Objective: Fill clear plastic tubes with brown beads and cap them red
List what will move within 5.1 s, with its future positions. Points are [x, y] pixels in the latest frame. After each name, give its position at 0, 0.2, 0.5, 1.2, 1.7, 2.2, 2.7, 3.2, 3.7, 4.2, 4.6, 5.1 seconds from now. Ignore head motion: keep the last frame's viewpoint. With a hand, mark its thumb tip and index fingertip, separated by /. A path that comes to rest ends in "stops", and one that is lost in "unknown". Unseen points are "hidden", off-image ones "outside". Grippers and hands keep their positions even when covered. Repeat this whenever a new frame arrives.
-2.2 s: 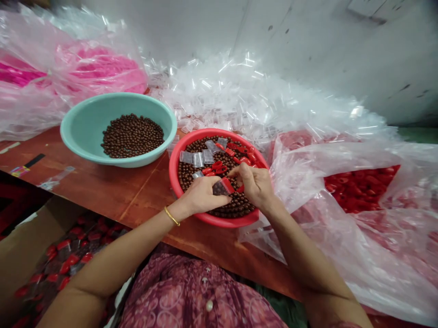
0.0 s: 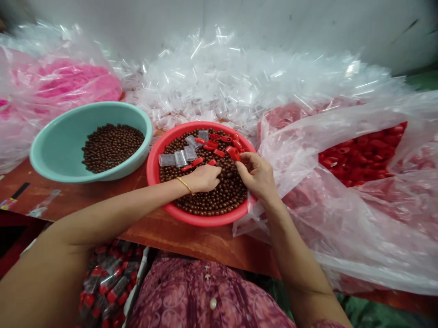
clear plastic tube: [211, 172] [217, 170] [204, 176] [195, 174] [194, 175] [196, 182] [195, 175] [193, 184] [201, 194] [96, 237] hidden hidden
red cap: [234, 155] [235, 153] [239, 156] [214, 165] [209, 169] [205, 172] [203, 165] [200, 177] [207, 193] [107, 227] hidden hidden
left hand: [217, 179]/[217, 180] [219, 178]/[223, 172] [210, 182]/[210, 175] [202, 180]/[200, 174] [200, 179]/[200, 179] [200, 185]/[202, 185] [201, 181]/[200, 180] [203, 190]/[199, 187] [203, 202]/[202, 195] [108, 233]/[106, 234] [149, 177]/[154, 174] [173, 171]/[173, 175]
right hand: [237, 163]/[236, 159] [239, 162]/[238, 160] [235, 159]/[240, 149] [217, 173]/[215, 165] [210, 175]/[213, 166] [200, 187]/[201, 178] [208, 171]/[200, 161] [204, 186]/[193, 173] [187, 157]/[178, 149] [208, 166]/[206, 161] [215, 174]/[215, 173] [223, 166]/[222, 167]

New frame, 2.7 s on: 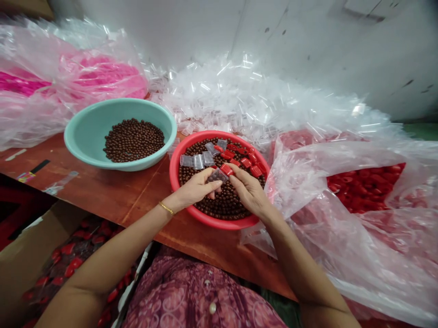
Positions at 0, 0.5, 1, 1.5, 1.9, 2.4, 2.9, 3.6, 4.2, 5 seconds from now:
clear plastic tube: [218, 177] [215, 185] [219, 196] [114, 221] hidden hidden hidden hidden hidden hidden
red cap: [227, 169] [223, 179] [227, 195] [123, 213] hidden hidden hidden hidden hidden hidden
clear plastic tube: [187, 160] [187, 160] [187, 160] [187, 160] [187, 160] hidden hidden [224, 176] [229, 178] [231, 181]
red cap: hidden hidden hidden hidden hidden [236, 168] [244, 163] [247, 159] [264, 169] [248, 170]
left hand: [224, 183]/[221, 183] [224, 192]/[219, 189] [220, 203]/[219, 197] [124, 219]/[120, 220] [175, 172]/[177, 170] [195, 170]/[192, 174] [222, 183]/[222, 186] [227, 183]/[230, 176] [233, 187]/[231, 183] [233, 190]/[231, 187]
right hand: [231, 175]/[222, 165] [228, 189]/[217, 174] [219, 159]/[204, 150] [227, 172]/[224, 166] [230, 180]/[229, 179] [240, 174]/[238, 174] [246, 170]/[244, 169] [248, 168]/[244, 166] [244, 168]/[246, 167] [257, 151]/[244, 159]

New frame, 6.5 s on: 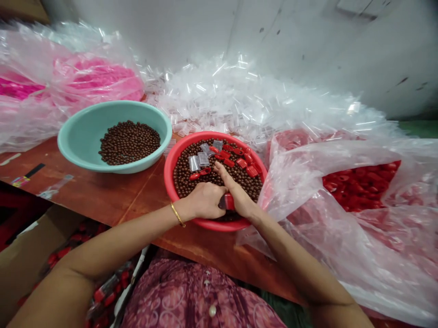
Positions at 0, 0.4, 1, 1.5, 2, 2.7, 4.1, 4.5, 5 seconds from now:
clear plastic tube: [223, 201] [139, 182] hidden hidden [115, 194] stops
red cap: [230, 202] [149, 179] hidden hidden [127, 193] stops
clear plastic tube: [194, 163] [194, 163] [197, 163] [208, 169] [221, 176] [220, 183] [222, 172] [217, 174] [222, 176]
red cap: hidden hidden [228, 168] [241, 160] [247, 156] [246, 157] [228, 161] [226, 167] [231, 173]
red cap: hidden hidden hidden hidden hidden hidden [248, 160] [238, 178] [244, 186]
left hand: [223, 207]/[222, 203] [153, 183]/[141, 187] [195, 163]/[196, 164] [217, 182]/[215, 187] [224, 181]/[225, 178] [218, 184]/[221, 184] [223, 180]/[225, 177] [223, 187]/[224, 178] [225, 191]/[223, 186]
right hand: [227, 173]/[212, 161] [210, 174]/[205, 171] [234, 175]/[230, 173] [242, 167]/[243, 163] [244, 164]/[241, 162] [243, 164]/[240, 165] [235, 159]/[236, 159] [229, 178]/[222, 159] [231, 181]/[228, 162]

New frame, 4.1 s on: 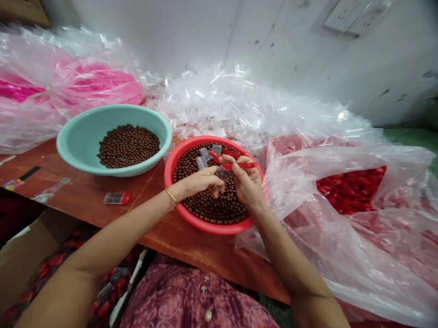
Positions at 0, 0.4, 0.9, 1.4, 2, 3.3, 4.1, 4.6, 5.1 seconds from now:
clear plastic tube: [222, 176] [217, 178] [222, 181] [223, 180] [224, 185] [227, 184] [222, 190] [224, 189] [223, 193]
red cap: [227, 166] [226, 171] [232, 177] [232, 177] [232, 182] [233, 176] [231, 187] [232, 188] [233, 192]
red cap: [247, 165] [238, 182] [243, 190] [239, 191] [244, 197] hidden hidden [240, 186] hidden
left hand: [222, 184]/[224, 181] [223, 191]/[224, 182] [225, 195]/[223, 189] [225, 195]/[221, 190] [224, 198]/[224, 192] [226, 191]/[225, 185] [221, 198]/[217, 195] [223, 196]/[221, 192] [222, 197]/[219, 192]
right hand: [234, 163]/[235, 164] [229, 182]/[222, 164] [231, 185]/[228, 167] [234, 187]/[231, 168] [231, 192]/[233, 172] [236, 176]/[228, 172] [233, 196]/[229, 178] [253, 161]/[225, 163] [235, 156]/[208, 159]

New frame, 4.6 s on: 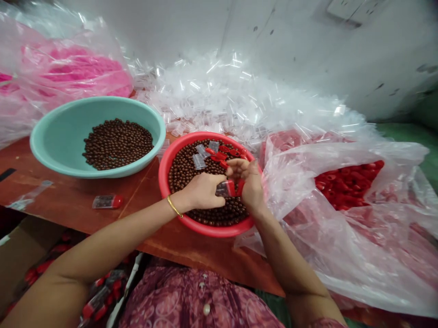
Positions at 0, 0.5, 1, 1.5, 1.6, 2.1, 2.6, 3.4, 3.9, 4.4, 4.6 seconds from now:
clear plastic tube: [222, 190] [222, 193] [119, 193] [118, 188] [118, 187] [117, 182] stops
red cap: [231, 188] [232, 191] [129, 188] [129, 185] [130, 185] stops
clear plastic tube: [198, 161] [198, 161] [198, 161] [200, 164] [202, 165] [214, 169] [229, 174] [222, 177] [224, 177] [220, 171] [219, 173]
red cap: hidden hidden hidden [220, 158] [222, 159] [249, 160] [243, 162] [231, 169] [233, 175] [228, 166] [225, 169]
left hand: [222, 197]/[220, 193] [220, 198]/[218, 192] [120, 192]/[117, 191] [197, 160]/[199, 160] [199, 163]/[198, 163] [210, 181]/[209, 184] [233, 183]/[238, 176] [227, 185]/[226, 184] [234, 185]/[226, 188] [229, 175]/[223, 180] [227, 176]/[224, 178]
right hand: [254, 160]/[224, 162] [234, 154]/[205, 158] [221, 163]/[221, 157] [226, 163]/[223, 165] [230, 167]/[225, 168] [258, 159]/[250, 158] [247, 164]/[244, 159] [233, 174]/[225, 166] [235, 170]/[224, 160] [215, 189]/[226, 157] [212, 186]/[222, 160]

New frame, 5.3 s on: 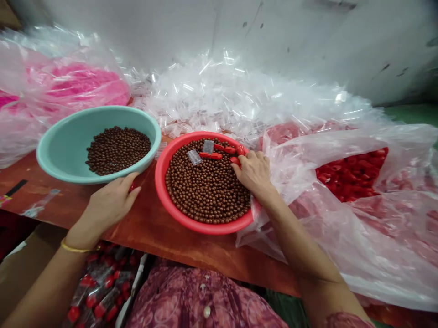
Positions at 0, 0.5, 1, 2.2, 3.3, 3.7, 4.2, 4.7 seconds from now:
clear plastic tube: [167, 190] [128, 206] stops
red cap: [131, 188] [139, 199] stops
clear plastic tube: [194, 158] [193, 156] hidden [228, 168] [222, 165] [217, 161] [216, 164] [217, 166]
red cap: [235, 160] [232, 166] [232, 161] [236, 165] [244, 165] [231, 159] [229, 162] [234, 172]
red cap: hidden hidden hidden hidden [249, 150] [248, 145] [236, 151] hidden
left hand: [138, 186]/[138, 175] [192, 157]/[195, 159] [208, 182]/[207, 185] [228, 173]/[231, 168] [226, 176]/[226, 168] [232, 171]/[225, 165] [231, 172]/[221, 174] [233, 177]/[222, 175]
right hand: [233, 165]/[239, 164] [230, 167]/[234, 166] [231, 165]/[233, 162] [228, 169]/[228, 168] [243, 154]/[243, 154] [236, 151]/[237, 153] [235, 160]/[237, 161] [240, 172]/[232, 166]

